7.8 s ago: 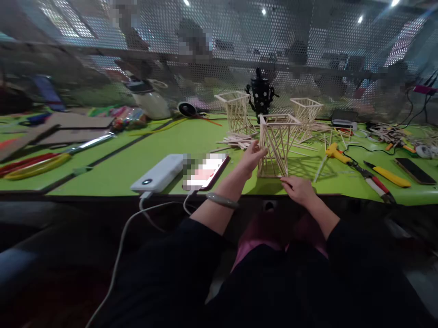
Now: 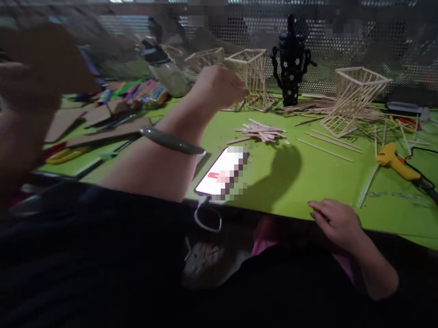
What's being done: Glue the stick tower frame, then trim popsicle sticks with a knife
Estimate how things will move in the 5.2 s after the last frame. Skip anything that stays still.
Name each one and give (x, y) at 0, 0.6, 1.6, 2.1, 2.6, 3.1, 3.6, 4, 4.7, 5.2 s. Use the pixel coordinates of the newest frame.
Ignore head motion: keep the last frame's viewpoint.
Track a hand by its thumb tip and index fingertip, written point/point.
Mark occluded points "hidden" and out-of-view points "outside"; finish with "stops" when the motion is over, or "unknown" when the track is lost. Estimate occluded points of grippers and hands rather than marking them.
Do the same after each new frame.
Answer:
flat popsicle stick: hidden hidden (238, 140) (238, 140) (238, 140) (239, 139) (260, 122) (293, 144) (313, 192) (304, 184)
pile of popsicle sticks: (262, 132) (262, 132) (258, 131) (265, 130) (284, 129) (279, 130) stops
left hand: (247, 87)/(238, 90) (318, 193)/(317, 180) (322, 207)/(324, 202) (323, 209)/(322, 210) (324, 208)/(324, 206) (321, 210)/(317, 214) (324, 209)/(324, 210) (301, 176)/(301, 172) (315, 180)/(311, 179) (315, 187)/(312, 187)
right hand: (313, 211)/(306, 205) (316, 211)/(311, 207) (269, 138)/(276, 119) (277, 137)/(275, 129) (293, 126)/(293, 123) (257, 134)/(252, 133) (277, 130)/(274, 130) (304, 151)/(306, 151) (318, 198)/(316, 197) (317, 199)/(316, 200)

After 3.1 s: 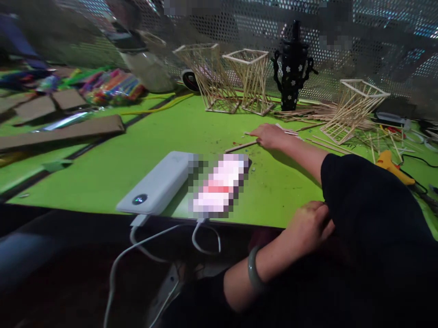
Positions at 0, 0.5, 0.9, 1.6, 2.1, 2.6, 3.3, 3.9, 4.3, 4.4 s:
flat popsicle stick: (242, 146) (269, 129) (315, 154) (337, 204) (326, 196) (323, 189) (322, 189) (337, 190) (393, 160) (391, 155)
left hand: (335, 220)/(330, 224) (339, 218)/(336, 219) (315, 186)/(312, 181) (331, 190)/(324, 188) (331, 196)/(325, 196) (335, 202)/(331, 199) (330, 197)/(328, 197) (339, 211)/(337, 211) (340, 156)/(341, 160) (343, 153)/(346, 155)
right hand: (258, 139)/(252, 139) (281, 137)/(278, 137) (314, 159)/(317, 160) (332, 207)/(328, 206) (331, 208)/(327, 208) (326, 206)/(330, 211) (329, 207)/(327, 205) (326, 194)/(318, 190) (353, 152)/(347, 155) (360, 145)/(349, 150)

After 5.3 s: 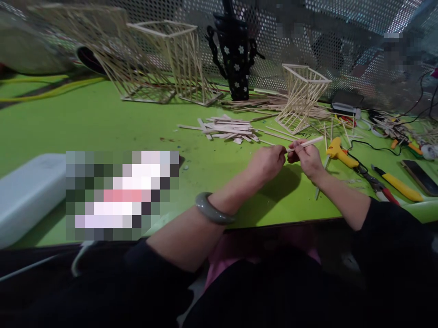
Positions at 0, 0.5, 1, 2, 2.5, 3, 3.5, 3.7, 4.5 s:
left hand: (281, 153)/(283, 157) (281, 155)/(284, 161) (291, 150)/(286, 154) (287, 158)/(291, 161) (284, 161)/(285, 165) (292, 157)/(291, 163) (291, 158)/(289, 165) (290, 158)/(290, 165) (285, 163)/(284, 166)
right hand: (295, 141)/(291, 148) (292, 144)/(288, 152) (297, 137)/(293, 145) (292, 145)/(291, 149) (284, 149)/(287, 154) (289, 145)/(291, 151) (290, 145)/(293, 150) (291, 144)/(293, 151) (287, 144)/(291, 152)

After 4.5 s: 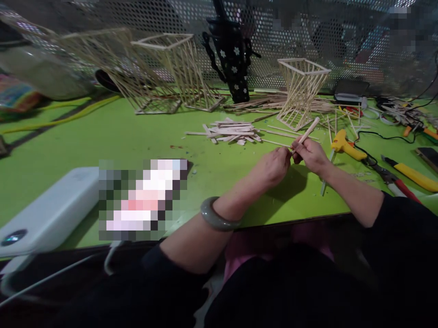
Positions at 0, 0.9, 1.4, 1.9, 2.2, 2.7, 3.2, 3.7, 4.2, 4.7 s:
flat popsicle stick: (305, 136) (301, 152) (278, 156) (282, 141) (275, 134) (276, 142) (278, 140) (280, 137) (278, 142) (278, 138)
yellow utility knife: (411, 175) (411, 175) (414, 145) (415, 129) (291, 133) (288, 141) (294, 139) (318, 119) (294, 140) (297, 135)
left hand: (288, 159)/(287, 163) (281, 139)/(280, 143) (278, 140)/(280, 138) (283, 144)/(283, 146) (281, 132)/(279, 141) (281, 146)/(285, 147) (280, 144)/(282, 148) (283, 145)/(287, 145) (281, 146)/(284, 150) (280, 140)/(282, 149)
right hand: (288, 140)/(293, 148) (283, 148)/(279, 142) (361, 154)/(360, 143) (406, 134)/(400, 130) (284, 142)/(287, 127) (286, 146)/(295, 141) (290, 144)/(301, 138) (315, 118)/(321, 122) (290, 144)/(301, 142) (289, 137)/(302, 140)

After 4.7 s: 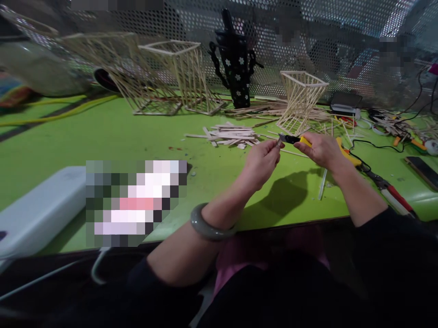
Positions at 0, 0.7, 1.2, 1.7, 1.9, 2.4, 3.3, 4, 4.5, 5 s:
flat popsicle stick: (279, 143) (282, 144) (289, 152) (289, 151) (290, 153) (288, 151) (289, 152) (291, 152) (288, 154) (282, 144)
left hand: (281, 146)/(283, 154) (283, 148)/(287, 152) (291, 153)/(293, 161) (291, 155)/(291, 164) (290, 156)/(291, 164) (290, 154)/(291, 163) (292, 156)/(291, 165) (290, 158)/(291, 166) (291, 160)/(288, 154) (284, 146)/(288, 144)
right hand: (290, 143)/(301, 146) (287, 140)/(290, 137) (286, 148)/(293, 148) (289, 151)/(291, 151) (290, 151)/(293, 152) (291, 152)/(292, 151) (290, 150)/(295, 152) (294, 152)/(295, 152) (285, 153)/(296, 153) (297, 150)/(301, 149)

